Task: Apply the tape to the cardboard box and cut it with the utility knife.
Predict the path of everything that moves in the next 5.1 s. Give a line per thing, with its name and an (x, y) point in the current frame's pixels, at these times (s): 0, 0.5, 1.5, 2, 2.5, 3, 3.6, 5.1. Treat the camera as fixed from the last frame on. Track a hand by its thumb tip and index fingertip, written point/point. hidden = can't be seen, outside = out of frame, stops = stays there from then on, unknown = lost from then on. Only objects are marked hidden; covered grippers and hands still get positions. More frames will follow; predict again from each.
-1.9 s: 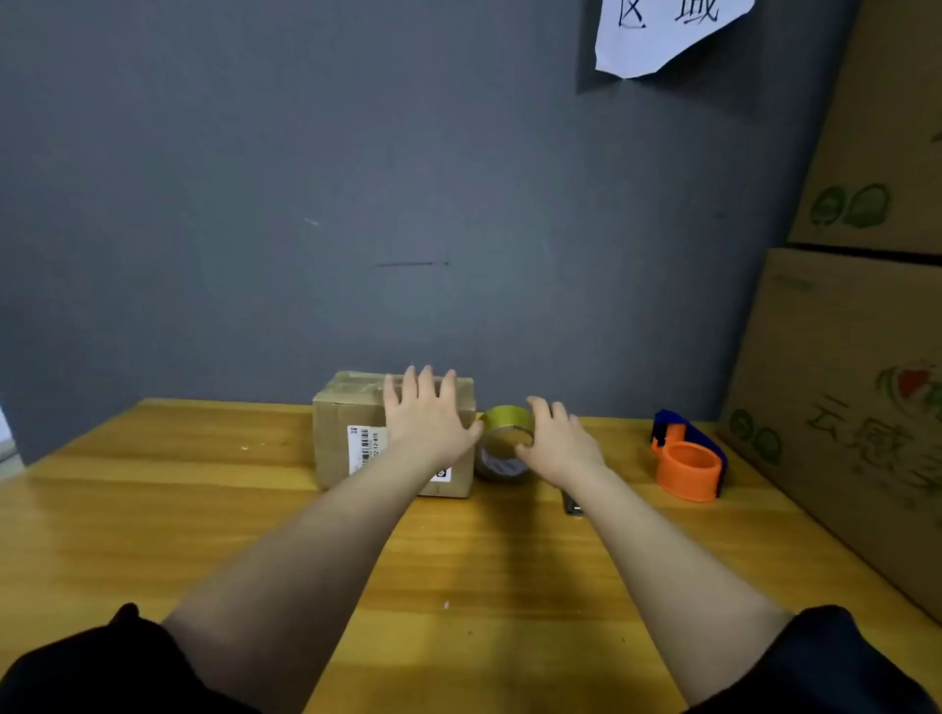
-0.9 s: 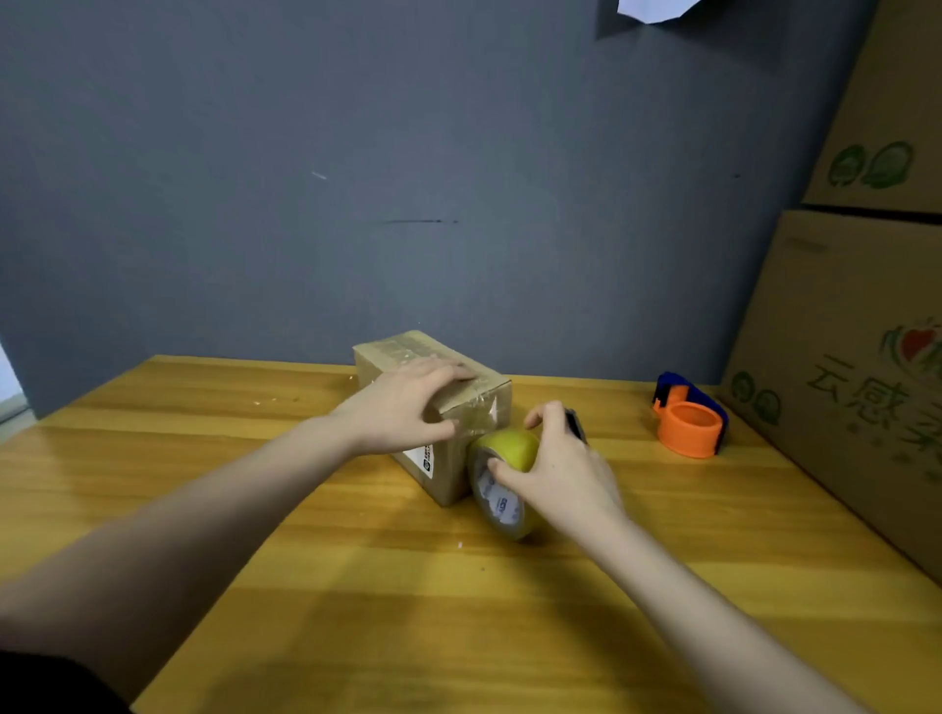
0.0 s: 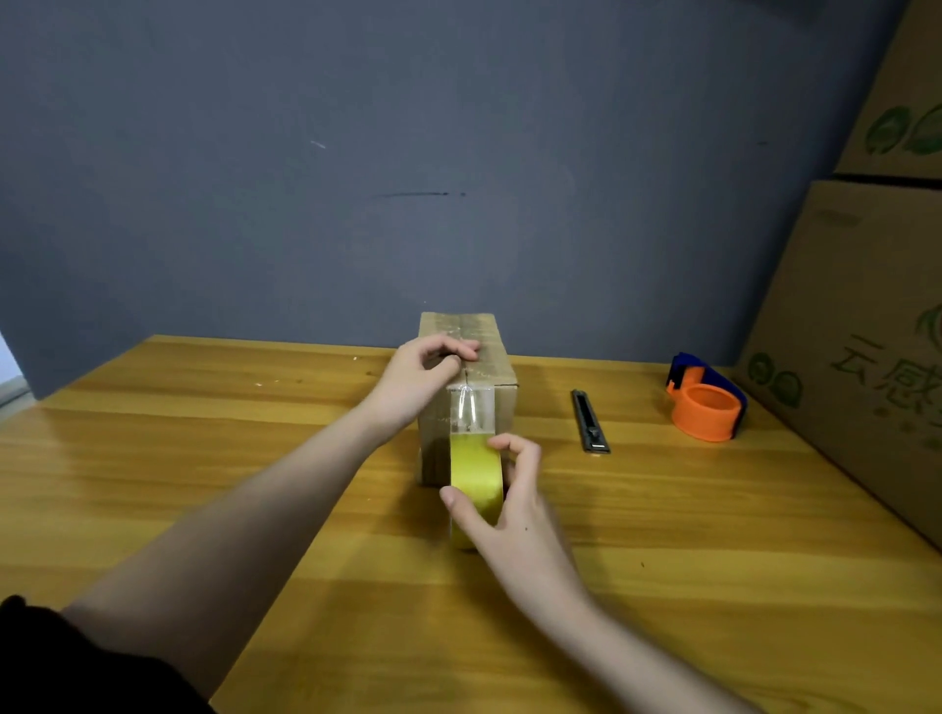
black and silver utility knife: (589, 421) (589, 421) (594, 455) (600, 449) (599, 446) (592, 461) (598, 460) (583, 432)
left hand: (455, 362)/(475, 362) (455, 325)/(485, 314) (586, 449)/(598, 453) (585, 464)/(594, 448) (584, 453)/(596, 438) (583, 445)/(605, 435) (592, 455)/(608, 441) (521, 390)/(540, 376)
right hand: (439, 490)/(485, 445) (571, 420)/(568, 423) (588, 473)/(587, 439) (589, 478)/(598, 466) (592, 470)/(577, 464) (595, 465)/(588, 485) (603, 459)/(592, 487) (578, 418)/(557, 438)

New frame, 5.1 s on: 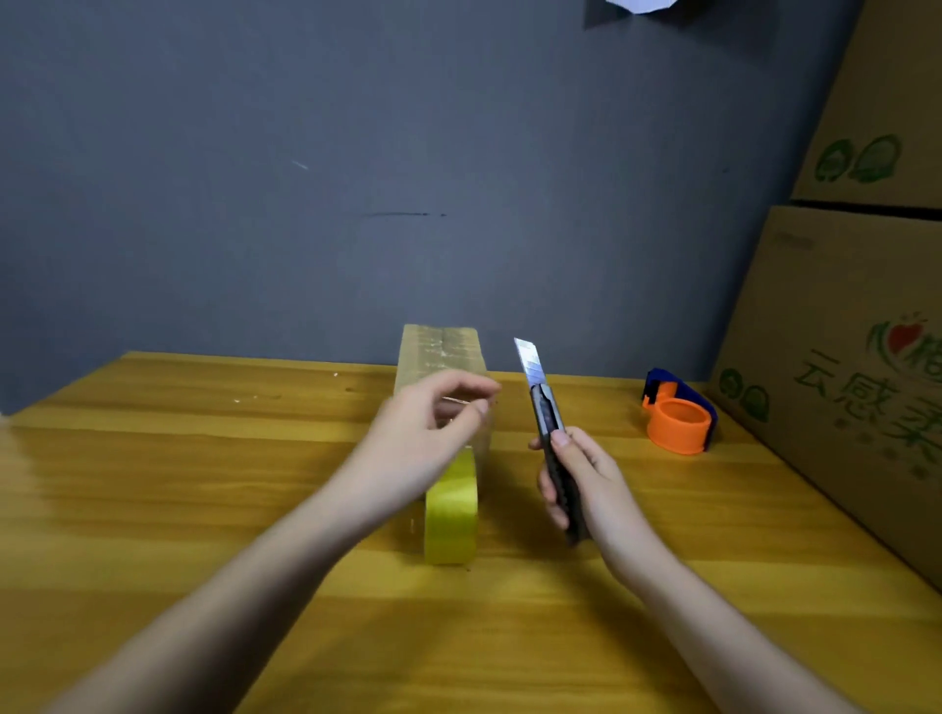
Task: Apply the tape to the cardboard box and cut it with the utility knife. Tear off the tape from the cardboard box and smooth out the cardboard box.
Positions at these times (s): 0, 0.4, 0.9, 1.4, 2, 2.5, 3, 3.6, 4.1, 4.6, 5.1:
yellowish tape roll: (450, 506) (450, 506) (453, 505) (452, 506) (454, 506) (452, 506) (513, 524) (613, 522) stops
black and silver utility knife: (552, 443) (517, 447) (525, 458) (523, 450) (520, 448) (562, 463) (636, 504) (699, 534) (698, 535) (701, 545) (704, 556)
left hand: (491, 402)/(509, 388) (454, 443)/(430, 383) (452, 450)/(424, 375) (454, 458)/(420, 375) (455, 461)/(420, 375) (454, 458)/(411, 370) (531, 500)/(516, 435) (642, 582)/(662, 518) (670, 571)/(660, 526) (516, 453)/(514, 436) (406, 421)/(437, 370)
right hand: (549, 430)/(529, 450) (515, 434)/(496, 454) (521, 446)/(503, 465) (526, 467)/(533, 453) (518, 454)/(540, 446) (578, 490)/(594, 470) (627, 499)/(626, 518) (688, 530)/(699, 518) (687, 529)/(704, 527) (578, 425)/(573, 429) (474, 432)/(476, 414)

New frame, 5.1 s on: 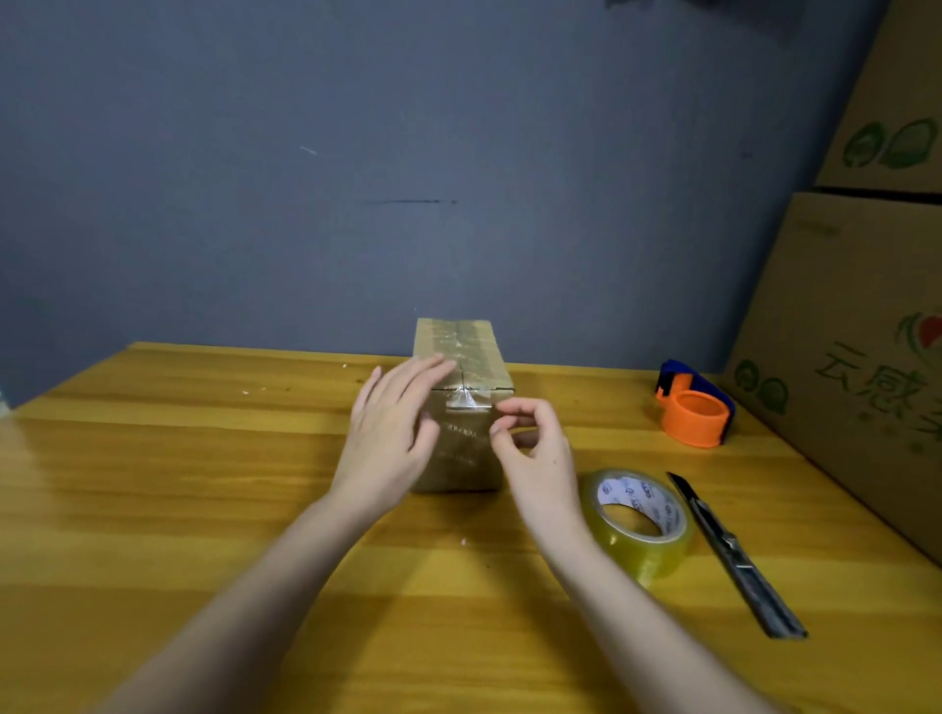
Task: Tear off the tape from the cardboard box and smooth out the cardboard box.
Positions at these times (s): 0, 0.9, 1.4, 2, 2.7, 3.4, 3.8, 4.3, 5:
left hand: (423, 415)/(454, 362) (424, 424)/(455, 370) (424, 426)/(455, 371) (420, 417)/(455, 372) (455, 385)/(457, 383) (461, 413)/(458, 378) (463, 425)/(459, 373) (470, 386)/(454, 378) (472, 417)/(452, 370)
right hand: (493, 427)/(495, 408) (478, 425)/(493, 420) (474, 383)/(445, 421) (457, 427)/(448, 427) (468, 422)/(456, 439) (469, 421)/(455, 436) (500, 399)/(509, 432) (474, 389)/(478, 366) (481, 414)/(502, 363)

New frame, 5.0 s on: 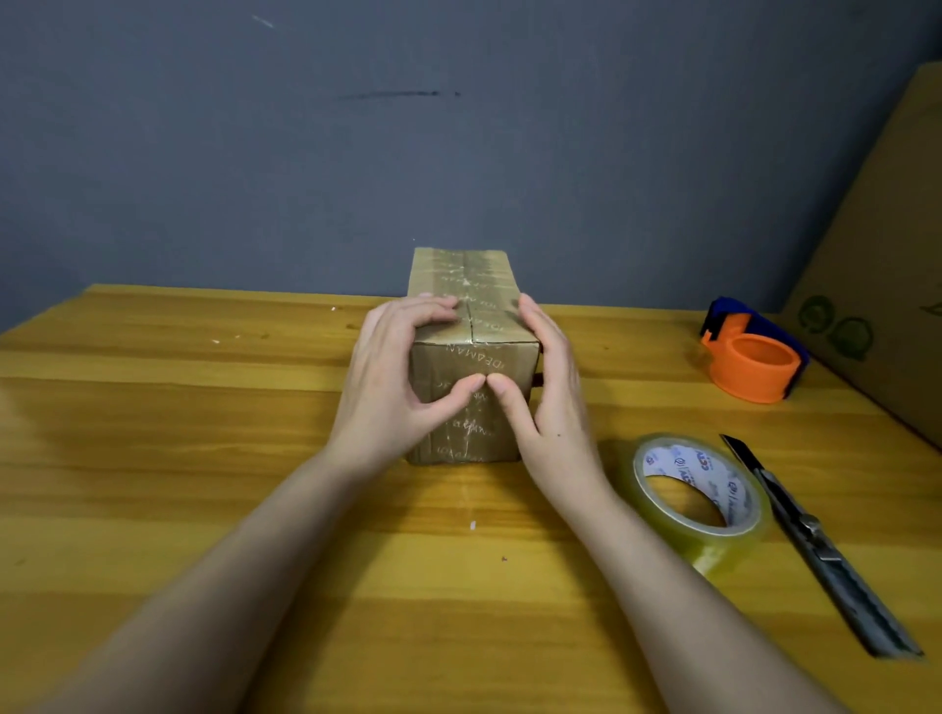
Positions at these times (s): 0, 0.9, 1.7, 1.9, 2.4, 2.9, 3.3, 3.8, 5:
left hand: (482, 373)/(456, 312) (466, 346)/(453, 320) (443, 329)/(452, 314) (452, 342)/(452, 315) (468, 386)/(446, 308) (486, 338)/(448, 317) (493, 381)/(448, 311) (488, 418)/(410, 284) (456, 458)/(389, 374)
right hand: (494, 368)/(522, 302) (483, 350)/(517, 315) (478, 338)/(517, 317) (474, 344)/(518, 316) (475, 373)/(521, 313) (513, 339)/(517, 314) (499, 364)/(522, 311) (493, 388)/(528, 306) (475, 427)/(533, 371)

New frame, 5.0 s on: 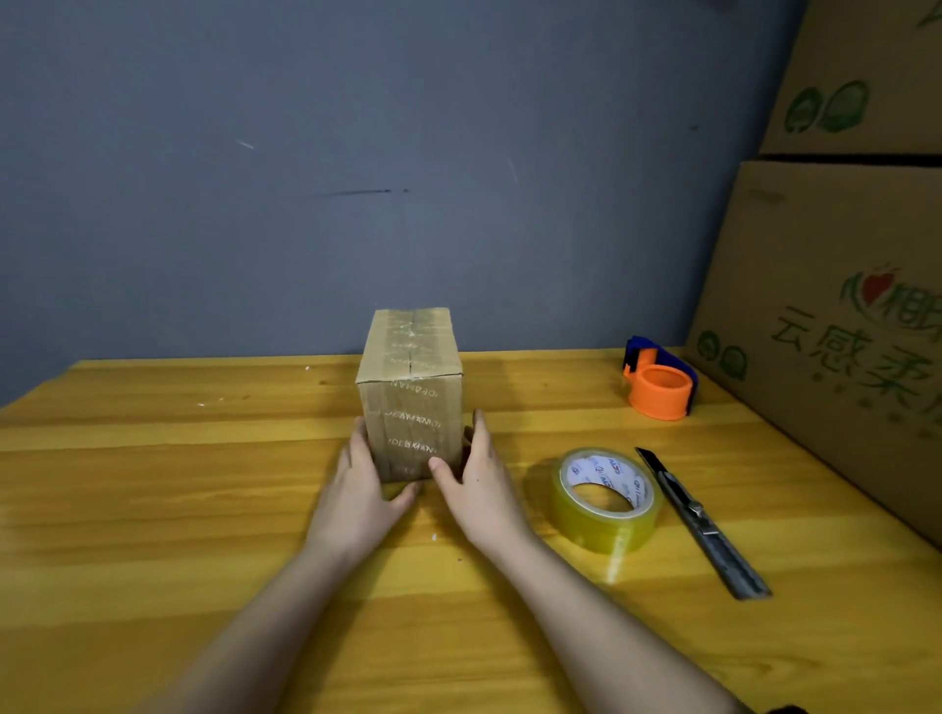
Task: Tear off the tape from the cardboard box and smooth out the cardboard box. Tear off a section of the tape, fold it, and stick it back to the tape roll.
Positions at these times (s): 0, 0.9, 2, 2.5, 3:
yellowish tape roll: (603, 499) (605, 485) (528, 443) (528, 452) (534, 458)
left hand: (419, 484)/(359, 419) (630, 542)/(602, 524) (513, 442)/(547, 450) (510, 443)/(551, 449) (534, 448)/(550, 437)
right hand: (432, 455)/(477, 406) (641, 418)/(619, 415) (524, 470)/(549, 389) stops

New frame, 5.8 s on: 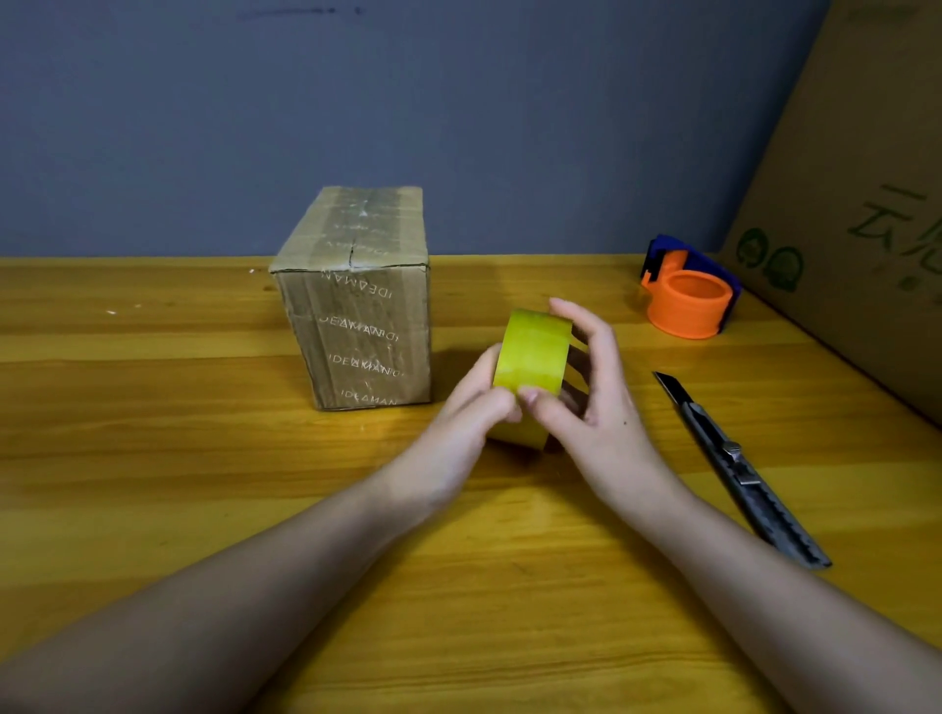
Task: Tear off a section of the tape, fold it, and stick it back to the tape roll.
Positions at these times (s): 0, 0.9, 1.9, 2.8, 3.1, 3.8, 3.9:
yellowish tape roll: (530, 378) (506, 369) (511, 376) (509, 372) (512, 373) (523, 369) (525, 369)
left hand: (525, 413)/(562, 363) (546, 419)/(532, 355) (550, 424)/(531, 352) (554, 417)/(527, 341) (553, 418)/(529, 349) (565, 391)/(537, 388) (564, 389)/(537, 383)
right hand: (518, 391)/(547, 298) (544, 364)/(545, 354) (540, 372)/(553, 338) (543, 367)/(549, 361) (543, 370)/(552, 358) (567, 336)/(571, 341) (568, 336)/(570, 346)

